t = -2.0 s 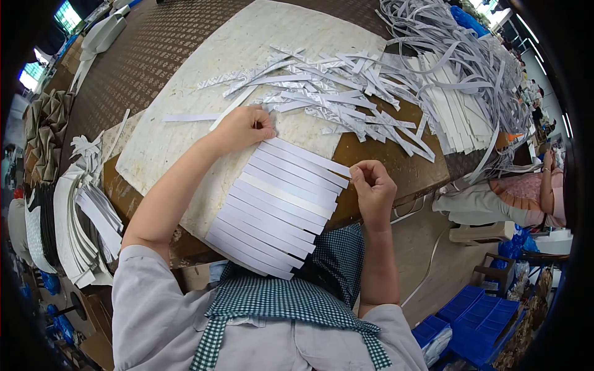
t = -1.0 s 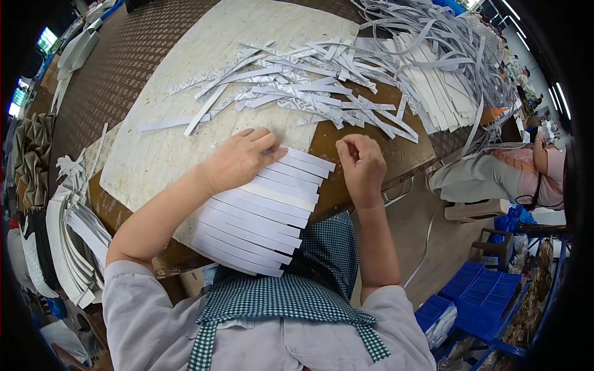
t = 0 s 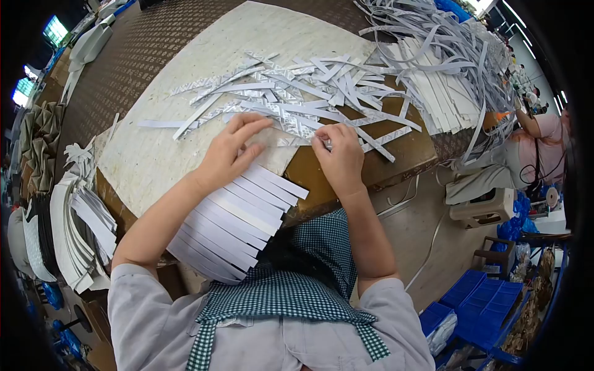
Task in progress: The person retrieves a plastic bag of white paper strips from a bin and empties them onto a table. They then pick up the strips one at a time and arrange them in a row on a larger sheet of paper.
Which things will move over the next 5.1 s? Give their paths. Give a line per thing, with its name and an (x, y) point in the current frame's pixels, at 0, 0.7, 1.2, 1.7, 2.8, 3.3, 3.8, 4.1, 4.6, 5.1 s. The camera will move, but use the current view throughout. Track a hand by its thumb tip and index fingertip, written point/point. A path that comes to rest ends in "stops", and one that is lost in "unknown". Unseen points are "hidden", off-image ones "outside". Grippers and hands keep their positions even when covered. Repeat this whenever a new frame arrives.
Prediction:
white paper strip: hidden hidden (305, 121) (268, 152) (252, 167) (258, 173) stops
white paper strip: hidden hidden hidden hidden hidden hidden (283, 117) (281, 116) (260, 155) (262, 158)
left hand: (261, 150)/(271, 124) (260, 106)/(262, 99) (261, 105)/(263, 102) (234, 128)/(230, 131) (219, 143)/(218, 141) (232, 143)/(237, 138) (247, 114)/(247, 110) (245, 109)/(241, 108) (220, 135)/(220, 135) (223, 135)/(222, 134)
right hand: (313, 142)/(320, 136) (316, 139)/(319, 140) (336, 136)/(341, 133) (310, 170)/(313, 170) (290, 183)/(295, 184) (297, 168)/(304, 166) (316, 127)/(321, 118) (323, 123)/(326, 121) (293, 170)/(297, 170) (293, 174)/(297, 174)

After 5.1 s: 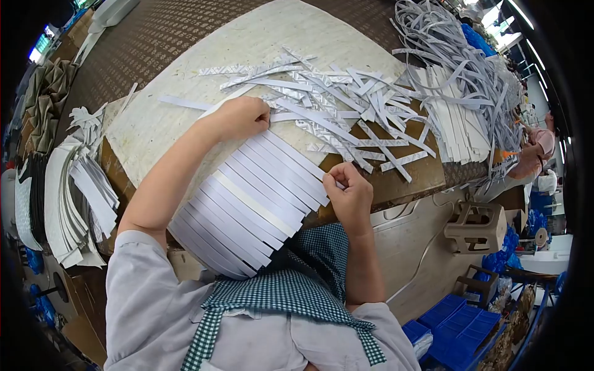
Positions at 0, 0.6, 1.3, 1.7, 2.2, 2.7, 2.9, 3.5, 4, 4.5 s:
pile of loose short paper strips: (325, 102) (325, 102) (329, 100) (328, 89) stops
white paper strip: (296, 156) (298, 158) (306, 163) stops
white paper strip: hidden (352, 146) (352, 146) (352, 146) (360, 143) (348, 134) (326, 139) (307, 145) (301, 143) (300, 147)
left hand: (263, 125)/(260, 123) (264, 126)/(263, 124) (312, 122)/(310, 118) (294, 106)/(292, 99) (325, 135)/(328, 126) (317, 123)/(313, 117) (303, 120)/(298, 121) (285, 119)/(282, 120) (271, 121)/(271, 120) (267, 121)/(268, 120)
right hand: (329, 176)/(332, 177) (326, 179)/(332, 180) (353, 146)/(360, 133) (380, 114)/(387, 108) (373, 123)/(382, 110) (371, 149)/(370, 138) (355, 157)/(356, 142) (340, 165)/(341, 151) (333, 164)/(337, 165) (330, 166)/(332, 167)

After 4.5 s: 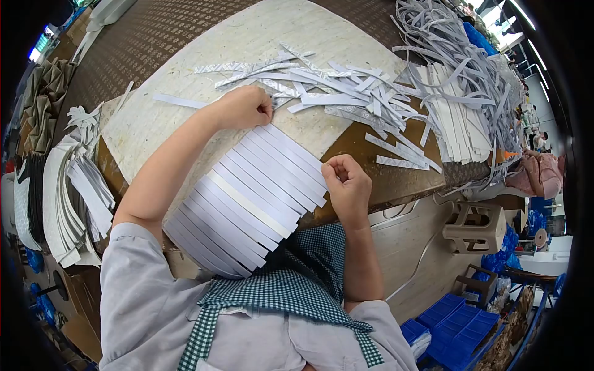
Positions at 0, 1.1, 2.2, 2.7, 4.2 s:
white paper strip: hidden (323, 101) (326, 133) (308, 139) (301, 142)
left hand: (263, 120)/(263, 118) (293, 115)/(282, 112) (282, 98)/(279, 102) (269, 112)/(269, 111) (308, 99)/(301, 94)
right hand: (327, 166)/(329, 167) (322, 171)/(326, 162) (364, 166)/(357, 155) (351, 163)/(349, 166) (320, 173)/(319, 160)

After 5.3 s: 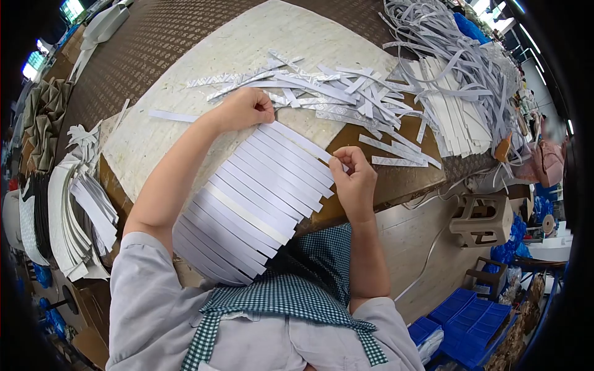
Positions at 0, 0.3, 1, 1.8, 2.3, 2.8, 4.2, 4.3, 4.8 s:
white paper strip: hidden hidden hidden hidden hidden (265, 110) (304, 134) stops
left hand: (267, 119)/(266, 117) (269, 120)/(268, 117) (273, 134)/(281, 130) (256, 116)/(251, 112) (254, 124)/(251, 116) (246, 87)/(241, 86) (272, 111)/(270, 111) (271, 113)/(270, 112) (273, 113)/(278, 107)

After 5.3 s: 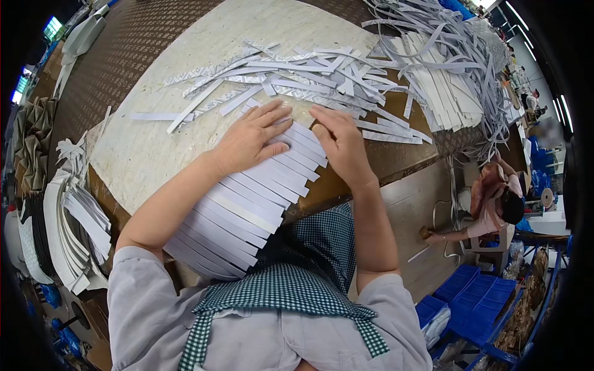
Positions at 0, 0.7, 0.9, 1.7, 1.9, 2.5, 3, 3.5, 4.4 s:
row of white paper strips: (243, 195) (233, 214) (233, 209) stops
pile of loose short paper strips: (297, 81) (297, 81) (297, 81) (308, 72) stops
white paper strip: (267, 173) (250, 200) stops
white paper strip: (273, 166) (255, 192) stops
white paper strip: (280, 160) (260, 185) stops
white paper strip: (287, 152) (265, 177) stops
white paper strip: (293, 146) (270, 169) stops
white paper strip: (298, 139) (273, 161) (279, 163) stops
white paper strip: (303, 132) (276, 152) (285, 156) stops
white paper strip: hidden hidden hidden (392, 147) (392, 147) (403, 137) (404, 132) (376, 176) (288, 140)
left hand: (284, 149)/(290, 122) (262, 206)/(275, 170) (262, 150)/(271, 132) (282, 104)/(298, 73) (275, 109)/(291, 74) (265, 149)/(273, 123) (278, 209)/(280, 180) (296, 193)/(299, 157) (257, 117)/(254, 117)
right hand: (317, 129)/(313, 113) (298, 176)/(301, 156) (328, 154)/(330, 141) (333, 78)/(336, 68) (343, 141)/(355, 123) (379, 161)/(390, 158) (403, 157)/(400, 155) (386, 214)/(382, 208) (321, 158)/(324, 157)

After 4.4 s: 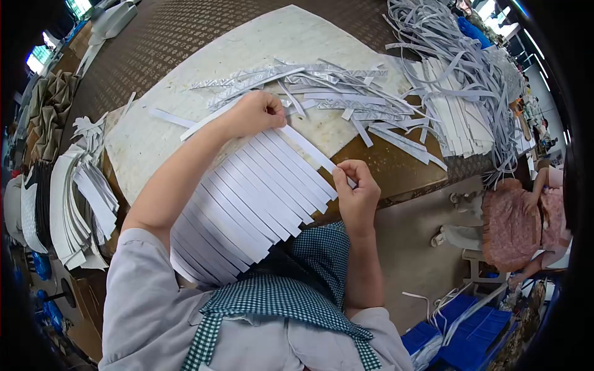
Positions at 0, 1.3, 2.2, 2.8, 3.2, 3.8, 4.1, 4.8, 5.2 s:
white paper strip: hidden (291, 111) (280, 114) (323, 106) (304, 146) (310, 143) (309, 145) (309, 143) (305, 142)
left hand: (281, 123)/(278, 122) (267, 117)/(267, 109) (248, 126)/(241, 123) (282, 103)/(276, 100) (275, 126)/(277, 125) (283, 118)/(280, 116) (282, 120)/(281, 117) (280, 114)/(288, 109) (293, 92)/(295, 85)
right hand: (338, 169)/(341, 168) (328, 171)/(331, 169) (339, 171)/(342, 167) (343, 138)/(365, 108) (342, 163)/(341, 158) (340, 159)/(342, 162) (338, 164)/(340, 166) (338, 168)/(341, 167) (326, 131)/(331, 118)

